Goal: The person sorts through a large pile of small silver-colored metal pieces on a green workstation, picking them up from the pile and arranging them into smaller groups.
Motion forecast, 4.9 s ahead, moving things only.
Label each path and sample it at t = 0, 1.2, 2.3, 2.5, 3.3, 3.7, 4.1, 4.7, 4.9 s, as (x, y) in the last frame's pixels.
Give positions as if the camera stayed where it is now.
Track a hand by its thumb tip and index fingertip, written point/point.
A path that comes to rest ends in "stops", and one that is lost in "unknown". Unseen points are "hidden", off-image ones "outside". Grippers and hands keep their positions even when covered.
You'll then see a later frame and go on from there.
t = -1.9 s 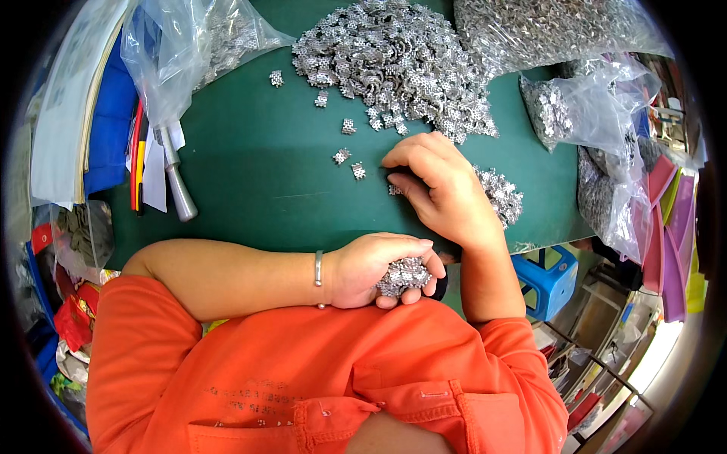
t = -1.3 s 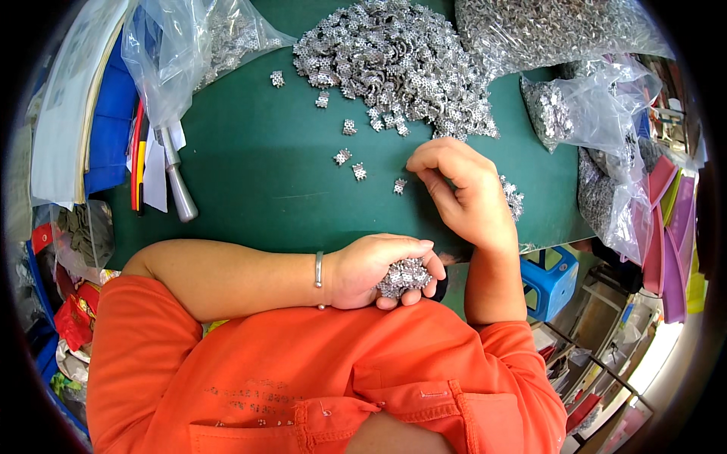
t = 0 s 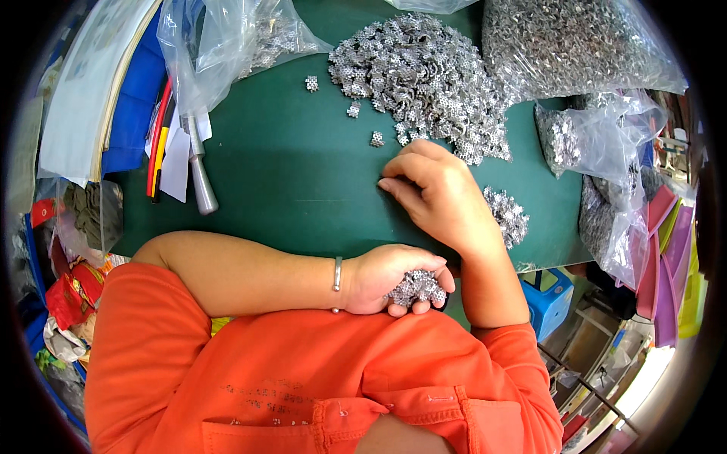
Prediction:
small clump of silver metal pieces: hidden hidden hidden hidden hidden (413, 182) (415, 206) stops
right hand: (393, 180)/(391, 169) (459, 176)/(456, 169) (434, 180)/(431, 172) (425, 177)/(421, 166) (420, 166)/(398, 132) (438, 197)/(416, 175) (444, 210)/(439, 201) (439, 208)/(440, 207) (440, 209)/(439, 207)

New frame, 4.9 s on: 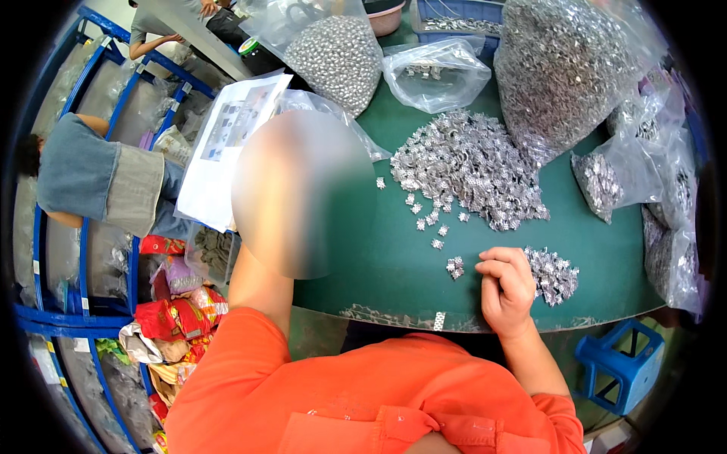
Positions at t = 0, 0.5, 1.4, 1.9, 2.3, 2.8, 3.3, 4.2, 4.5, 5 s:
small heap of silver metal pieces: (551, 276) (551, 276) (534, 271) (579, 257) (519, 270) (499, 235) (427, 147) (414, 66) (430, 73) (430, 73)
left hand: (283, 119)/(274, 117) (285, 116)/(285, 119) (515, 275)/(522, 249) (531, 247)/(538, 244) (521, 225)/(543, 233) (487, 202)/(506, 194) (409, 125)/(421, 106) (396, 48)/(398, 52) (449, 76)/(434, 64) (497, 283)/(506, 268)
right hand: (487, 270)/(482, 267) (548, 277)/(553, 265) (523, 278)/(532, 258) (564, 248)/(571, 239) (506, 258)/(518, 249) (532, 272)/(548, 258) (516, 256)/(532, 254) (526, 271)/(542, 265) (529, 269)/(541, 264) (534, 269)/(540, 267)

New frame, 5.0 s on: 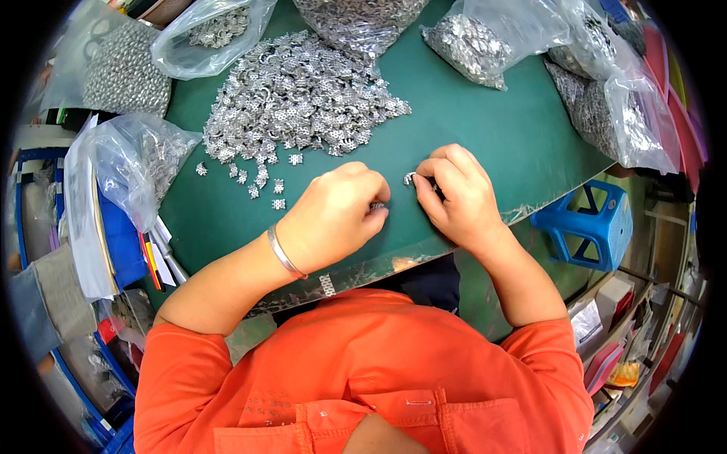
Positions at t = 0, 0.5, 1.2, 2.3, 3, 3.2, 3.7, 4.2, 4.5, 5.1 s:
silver metal piece: (376, 207) (369, 189) (370, 220) hidden hidden hidden hidden hidden hidden hidden
left hand: (379, 214)/(380, 194) (364, 189)/(373, 174) (362, 173)/(395, 181) (248, 183)/(246, 167) (279, 240)/(284, 228) (285, 239)/(291, 227) (284, 233)/(290, 221) (333, 284)/(348, 285) unknown
right hand: (420, 178)/(426, 174) (409, 182)/(415, 172) (438, 185)/(444, 170) (308, 210)/(289, 197) (345, 211)/(333, 205) (328, 212)/(317, 206) (353, 199)/(340, 193) (358, 162)/(346, 145) (333, 173)/(318, 157) (372, 173)/(375, 156)

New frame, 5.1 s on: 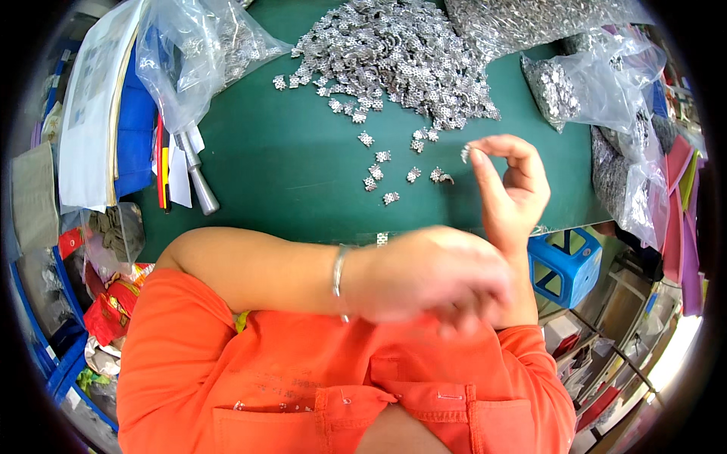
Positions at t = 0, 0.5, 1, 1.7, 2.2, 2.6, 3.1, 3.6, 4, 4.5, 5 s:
silver metal piece: hidden hidden (443, 179) (443, 179) (448, 187) (493, 172) (498, 170) (498, 170) (498, 170) hidden hidden
silver metal piece: (436, 175) (436, 175) (436, 175) (436, 175) (436, 175) (436, 175) (417, 231) (412, 236) (413, 235) (413, 234) hidden
silver metal piece: hidden hidden (417, 146) (417, 146) (417, 146) (417, 146) (417, 146) (417, 146) (427, 173) (417, 252) hidden
left hand: (493, 275)/(498, 315) (415, 215)/(439, 250) (411, 209)/(435, 244) (409, 206)/(431, 240) (409, 205)/(434, 239) stops
right hand: (464, 157)/(475, 145) (425, 174)/(428, 166) (482, 178)/(490, 175) (479, 175)/(478, 166) (458, 181)/(461, 181) (494, 166)/(499, 165) (429, 187)/(430, 181) (444, 159)/(440, 151) (432, 178)/(432, 165) (429, 189)/(430, 180) (450, 153)/(454, 152)

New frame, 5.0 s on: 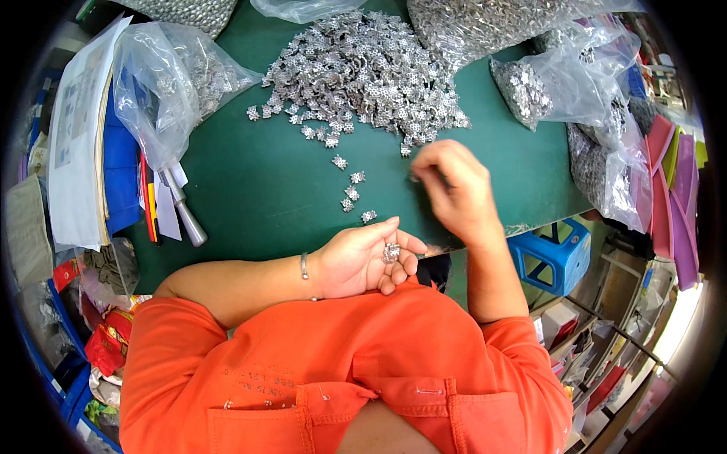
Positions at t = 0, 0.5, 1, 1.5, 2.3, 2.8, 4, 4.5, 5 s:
silver metal piece: (369, 216) (369, 216) (369, 216) (369, 216) (369, 216) (369, 216) (369, 216) (391, 203) hidden
small bunch of silver metal pieces: (391, 252) (391, 251) (392, 252) (391, 251) (396, 254) (396, 253) (395, 269) (394, 275) (390, 271)
left hand: (388, 215)/(420, 249) (389, 214)/(419, 248) (389, 213)/(420, 248) (388, 212)/(420, 247) (393, 217)/(425, 246) (392, 214)/(425, 244) (401, 247)/(424, 263) (403, 263)/(419, 273) (397, 257)/(413, 267)
right hand: (424, 165)/(427, 165) (411, 167)/(408, 161) (411, 162)/(411, 159) (407, 179)/(409, 170) (372, 176)/(372, 171) (356, 164)/(348, 160) (478, 173)/(475, 168) (401, 200)/(395, 195) (453, 182)/(454, 179)

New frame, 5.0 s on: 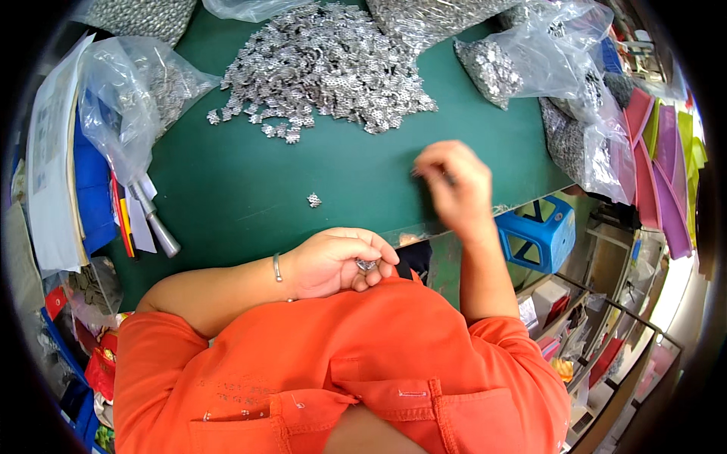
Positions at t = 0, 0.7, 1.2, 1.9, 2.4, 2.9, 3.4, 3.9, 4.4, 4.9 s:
small bunch of silver metal pieces: (367, 264) (373, 264) (374, 264) (369, 252) (368, 246) (368, 249) (364, 249) stops
left hand: (374, 250)/(391, 259) (382, 253)/(398, 261) (382, 252)/(400, 260) (368, 218)/(397, 244) (367, 213)/(394, 239) (369, 215)/(398, 242) (366, 213)/(394, 243) (364, 213)/(392, 242) stops
right hand: (425, 168)/(426, 165) (415, 175)/(415, 167) (359, 196)/(353, 193) (359, 179)/(356, 174) (244, 144)/(224, 129) (373, 188)/(360, 176) (368, 150)/(368, 146) (390, 144)/(390, 142) (430, 149)/(435, 150) (401, 155)/(406, 152)

